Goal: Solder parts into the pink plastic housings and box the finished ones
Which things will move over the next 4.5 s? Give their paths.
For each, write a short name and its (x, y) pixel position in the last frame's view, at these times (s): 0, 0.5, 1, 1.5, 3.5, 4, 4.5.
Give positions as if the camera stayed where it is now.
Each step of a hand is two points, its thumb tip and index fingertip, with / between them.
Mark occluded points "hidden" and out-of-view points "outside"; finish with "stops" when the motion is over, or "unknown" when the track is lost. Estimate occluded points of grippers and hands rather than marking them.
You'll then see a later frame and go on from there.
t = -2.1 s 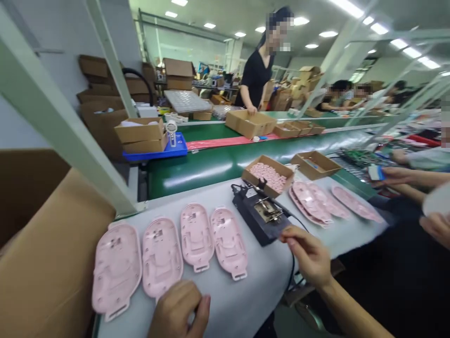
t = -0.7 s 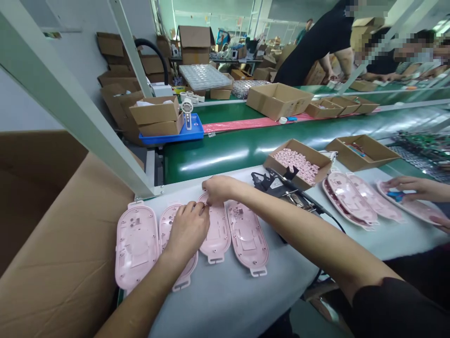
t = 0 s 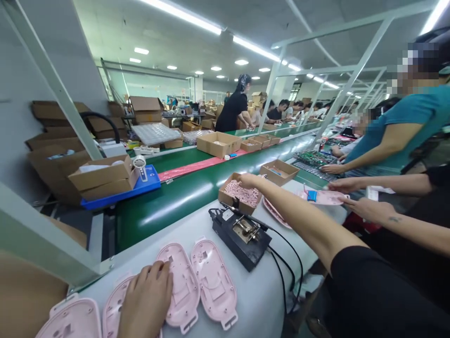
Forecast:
right hand: (233, 184)/(237, 182) (239, 190)/(242, 189) (232, 181)/(234, 183) (101, 322)/(99, 324) (152, 240)/(150, 247) (248, 188)/(250, 186) (241, 184)/(242, 184)

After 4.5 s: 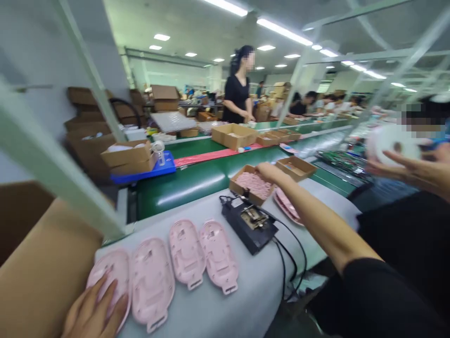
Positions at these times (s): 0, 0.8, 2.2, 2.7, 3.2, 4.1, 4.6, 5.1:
soldering iron: (259, 208) hidden (285, 195) (264, 244) (271, 255) (267, 260) (253, 245) (239, 249)
left hand: (122, 303)/(132, 292) (118, 307)/(118, 293) unknown
right hand: (258, 172)/(259, 172) (113, 280)/(116, 280) (278, 192)/(272, 192) (242, 231)/(234, 223) (238, 234)/(236, 232) (235, 240)/(231, 235) (225, 231)/(220, 225) (207, 233)/(200, 231)

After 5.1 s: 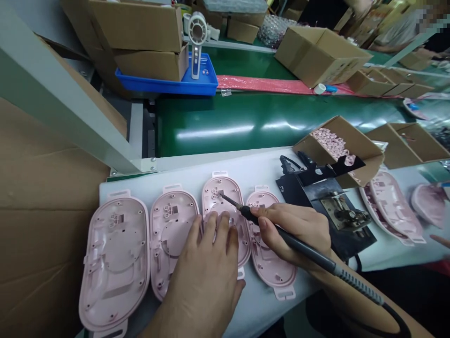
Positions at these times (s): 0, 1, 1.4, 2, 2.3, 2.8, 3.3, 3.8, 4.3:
soldering iron: (288, 239) (286, 241) (286, 241) (290, 256) (246, 259) (237, 260) (232, 263) (225, 270) (167, 265)
left hand: (245, 274)/(237, 226) (243, 275)/(236, 227) (244, 274)/(236, 227) (241, 288)/(234, 234) (197, 315)/(188, 252) (195, 311)/(189, 255) (195, 312)/(187, 257) (193, 316)/(184, 265) (135, 322)/(130, 264)
right hand: (261, 219)/(253, 215) (258, 220)/(251, 216) (256, 219)/(248, 215) (256, 233)/(251, 226) (212, 239)/(207, 241) (204, 241)/(201, 242) (198, 245)/(193, 249) (193, 253)/(188, 258) (120, 258)/(119, 262)

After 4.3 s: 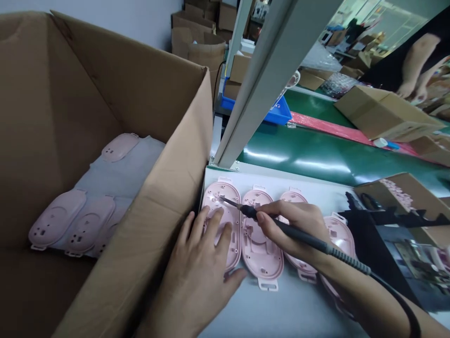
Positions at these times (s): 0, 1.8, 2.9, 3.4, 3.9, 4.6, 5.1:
pink plastic housing: (220, 223) hidden (267, 228) (246, 201) outside outside outside
pink plastic housing: (261, 236) (261, 236) (267, 236) hidden hidden outside outside
pink plastic housing: (298, 233) (298, 233) (308, 226) (248, 211) outside outside outside
pink plastic housing: (340, 261) (340, 261) (309, 217) (251, 205) outside outside outside
soldering iron: (288, 231) outside (442, 228) stops
right hand: (260, 213)/(258, 215) outside (335, 267)/(318, 251) (260, 258)/(278, 203) outside outside outside

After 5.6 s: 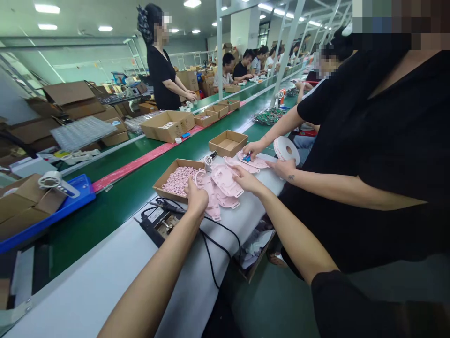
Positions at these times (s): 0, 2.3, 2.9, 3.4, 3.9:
pink plastic housing: hidden hidden hidden outside (134, 309)
pink plastic housing: hidden outside outside outside (109, 303)

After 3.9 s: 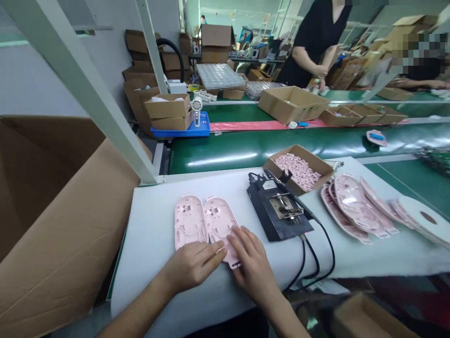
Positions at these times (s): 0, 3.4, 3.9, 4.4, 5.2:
pink plastic housing: (222, 228) (237, 212) stops
bunch of small pink parts: hidden hidden (297, 163) (284, 171) (194, 239)
right hand: (235, 258)/(228, 238) (295, 174)/(288, 169) (293, 168)/(294, 168) (278, 175)/(274, 175) (203, 232)/(200, 236)

